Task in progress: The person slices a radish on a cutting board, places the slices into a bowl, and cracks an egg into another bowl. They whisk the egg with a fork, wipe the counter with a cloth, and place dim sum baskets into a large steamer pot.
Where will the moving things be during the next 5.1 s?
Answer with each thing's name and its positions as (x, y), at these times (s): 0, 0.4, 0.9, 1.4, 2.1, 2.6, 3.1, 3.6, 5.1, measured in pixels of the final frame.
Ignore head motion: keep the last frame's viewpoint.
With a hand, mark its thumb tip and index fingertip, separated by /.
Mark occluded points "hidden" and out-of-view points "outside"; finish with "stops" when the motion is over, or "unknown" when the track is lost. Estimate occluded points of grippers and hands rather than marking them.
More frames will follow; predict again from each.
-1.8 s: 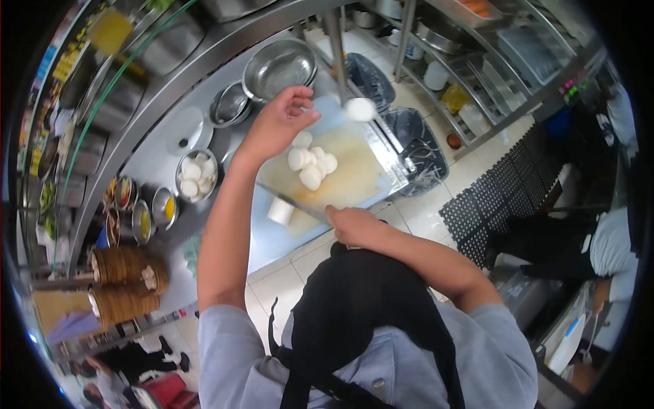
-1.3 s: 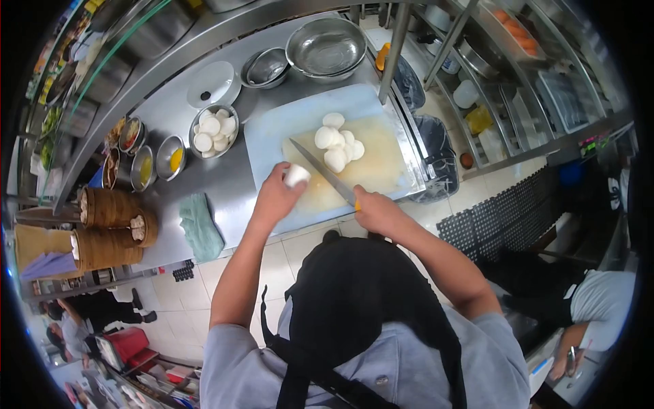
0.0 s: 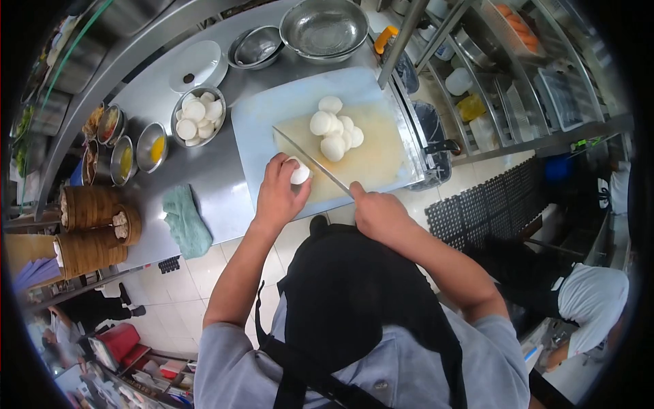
knife with orange handle: (327, 173) (326, 184) (321, 184) (327, 185) (340, 182) (341, 162) (336, 162) (329, 173) (322, 173)
white radish chunk: (297, 171) (298, 172) (297, 174) (292, 172) (292, 172) (293, 172) (307, 165) stops
flat radish trimming: hidden hidden (302, 163) (310, 152) (424, 93) hidden hidden hidden hidden
left hand: (307, 182)/(296, 164) (307, 182)/(296, 163) (306, 183)/(295, 164) (307, 152)/(303, 144) (413, 88)/(410, 75) (297, 184)/(279, 160) (309, 174)/(299, 147) (306, 178)/(308, 163) (296, 183)/(298, 170)
right hand: (363, 209)/(362, 196) (365, 220)/(362, 208) (355, 214)/(349, 203) (362, 215)/(355, 204) (372, 208)/(366, 195) (373, 190)/(366, 180) (368, 199)/(367, 186) (367, 212)/(362, 201) (359, 212)/(356, 199)

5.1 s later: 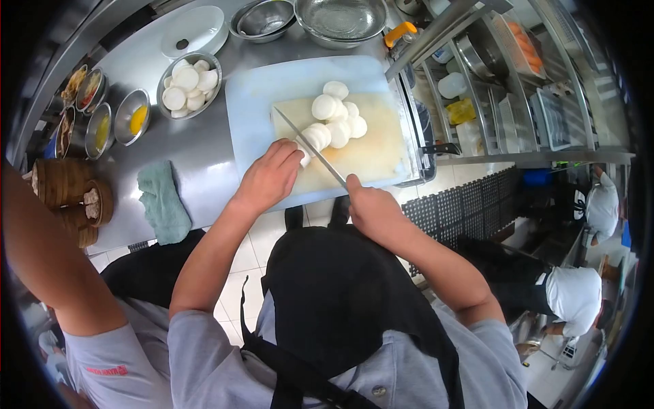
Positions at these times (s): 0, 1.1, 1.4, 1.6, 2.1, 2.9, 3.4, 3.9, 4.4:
knife with orange handle: (323, 161) (314, 177) (376, 151) (392, 160) (394, 149) (363, 130) (360, 128) (353, 121) (371, 124)
white radish chunk: (308, 146) (309, 143) (314, 143) (315, 145) (270, 144) (156, 76) (174, 73) hidden hidden
left hand: (295, 168)/(298, 155) (291, 168)/(294, 159) (305, 155)/(322, 124) (310, 155)/(329, 128) (280, 162)/(268, 135) (165, 80)/(140, 67) (178, 68)/(161, 63) (314, 138)/(320, 89) (339, 146)/(343, 97)
right hand: (359, 206)/(357, 192) (351, 211)/(348, 199) (386, 193)/(392, 174) (392, 189)/(399, 171) (397, 172)/(403, 157) (374, 152)/(384, 134) (374, 155)/(383, 138) (350, 141)/(363, 124) (344, 124)/(350, 105)

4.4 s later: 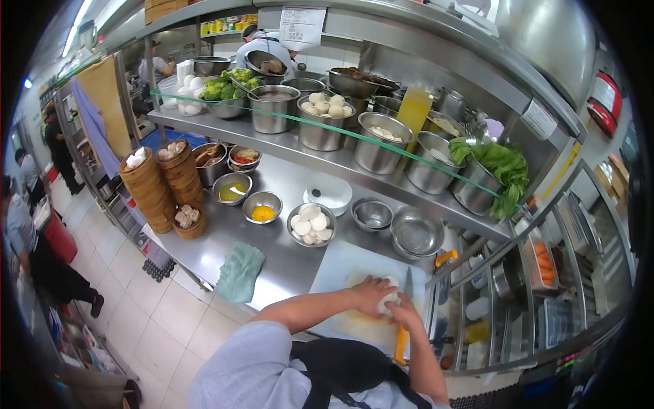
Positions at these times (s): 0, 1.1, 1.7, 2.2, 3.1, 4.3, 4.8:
pile of radish slices: (388, 299) (369, 283) (345, 287) (314, 276) (316, 219) (323, 223) (321, 221)
round radish slice: hidden (392, 281) (392, 281) (386, 279) (333, 224) hidden hidden
left hand: (377, 316)/(395, 287) (375, 282)/(374, 279) (342, 272)/(357, 276) (310, 264)/(323, 266) (314, 218)/(311, 204) (323, 228)/(319, 209) (322, 222)/(315, 205)
right hand: (387, 304)/(395, 295) (387, 311)/(396, 300) (360, 282)/(365, 283) (384, 284)/(390, 278) (339, 218)/(338, 218) (329, 188)/(336, 187) (335, 192)/(339, 189)

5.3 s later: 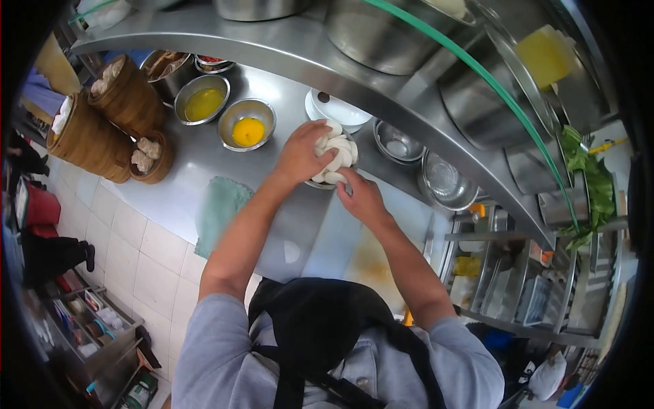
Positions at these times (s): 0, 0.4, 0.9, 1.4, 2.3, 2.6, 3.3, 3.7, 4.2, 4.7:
thin translucent radish slice: (291, 252) (291, 252) (291, 252) (285, 230) (274, 190) (290, 149) (297, 154) hidden hidden hidden
round radish slice: hidden hidden hidden hidden hidden hidden hidden (293, 224) (308, 201) (325, 176)
left hand: (335, 152)/(329, 130) (319, 136)/(314, 123) (296, 171)/(292, 156) (294, 255)/(303, 239) (267, 197)/(273, 183) (288, 149)/(285, 139) (295, 158)/(291, 149) (287, 167)/(281, 154) (291, 250)/(293, 234) (308, 198)/(306, 188)
right hand: (340, 185)/(340, 175) (336, 183)/(337, 174) (339, 187)/(343, 176) (346, 193)/(354, 176) (324, 123)/(329, 115) (352, 115)/(357, 116) (362, 133)/(364, 136) (358, 140)/(359, 137) (369, 204)/(371, 196) (325, 188)/(332, 181)

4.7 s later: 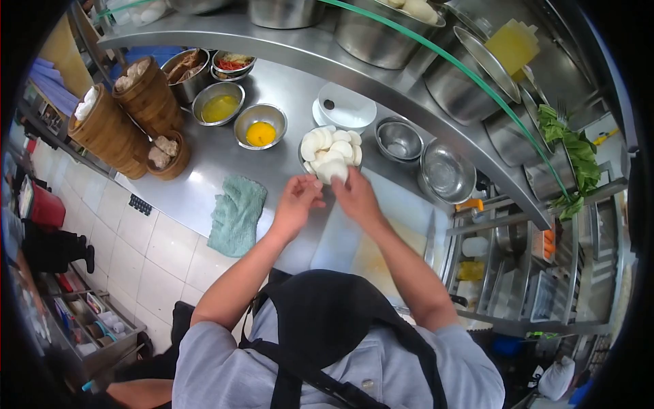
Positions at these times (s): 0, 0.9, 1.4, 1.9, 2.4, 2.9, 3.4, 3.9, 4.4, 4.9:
steel bowl of radish slices: (330, 154) (331, 156) (331, 156) (312, 142) (284, 102) (277, 80) stops
steel bowl with egg yolk: (260, 127) (260, 127) (260, 127) (242, 140) (234, 145) (243, 139) (249, 134) stops
white egg: hidden hidden hidden hidden hidden hidden hidden outside (186, 38) (268, 162)
left hand: (318, 186)/(316, 179) (303, 161)/(302, 161) (258, 142)/(259, 149) (231, 155)/(232, 159) (223, 162)/(225, 170) (236, 157)/(237, 166) (242, 153)/(244, 162) (167, 105)/(164, 100) outside (256, 164)/(255, 140)
right hand: (333, 179)/(339, 174) (365, 156)/(372, 150) (352, 181)/(350, 177) (332, 165)/(334, 160) (299, 123)/(302, 119) (294, 90)/(295, 86) (297, 77)/(298, 75) (297, 133)/(297, 130) (332, 239)/(332, 233) (337, 238)/(343, 213)

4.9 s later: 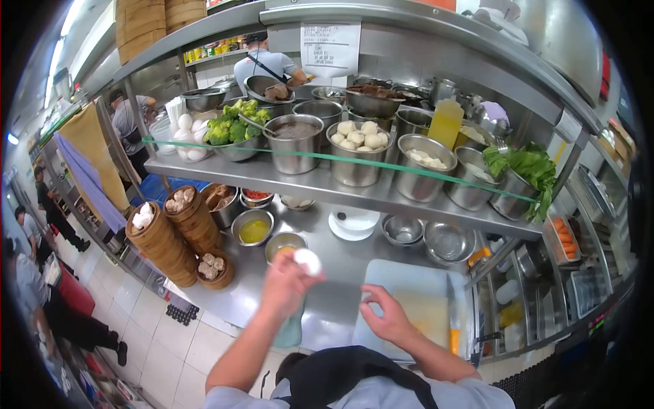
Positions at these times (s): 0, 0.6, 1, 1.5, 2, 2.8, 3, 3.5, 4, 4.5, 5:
white egg: (307, 263) (369, 270) (387, 204) (303, 240) (288, 237) (288, 235) (287, 241) (492, 265) hidden hidden hidden
left hand: (299, 264)/(295, 249) (335, 298)/(338, 294) (307, 312)/(308, 313) (295, 247)/(299, 230) (280, 241)/(286, 231) (276, 240)/(282, 228) (280, 244)/(280, 229) (292, 308)/(290, 303) stops
right hand: (363, 306)/(364, 288) (358, 280)/(380, 258) (373, 211)/(400, 193) (304, 233)/(298, 241) (279, 229)/(291, 242) (277, 235)/(286, 236) (288, 233)/(280, 240) (490, 260)/(491, 255) (519, 289)/(527, 289) (497, 142)/(504, 143) (502, 132)/(504, 124)

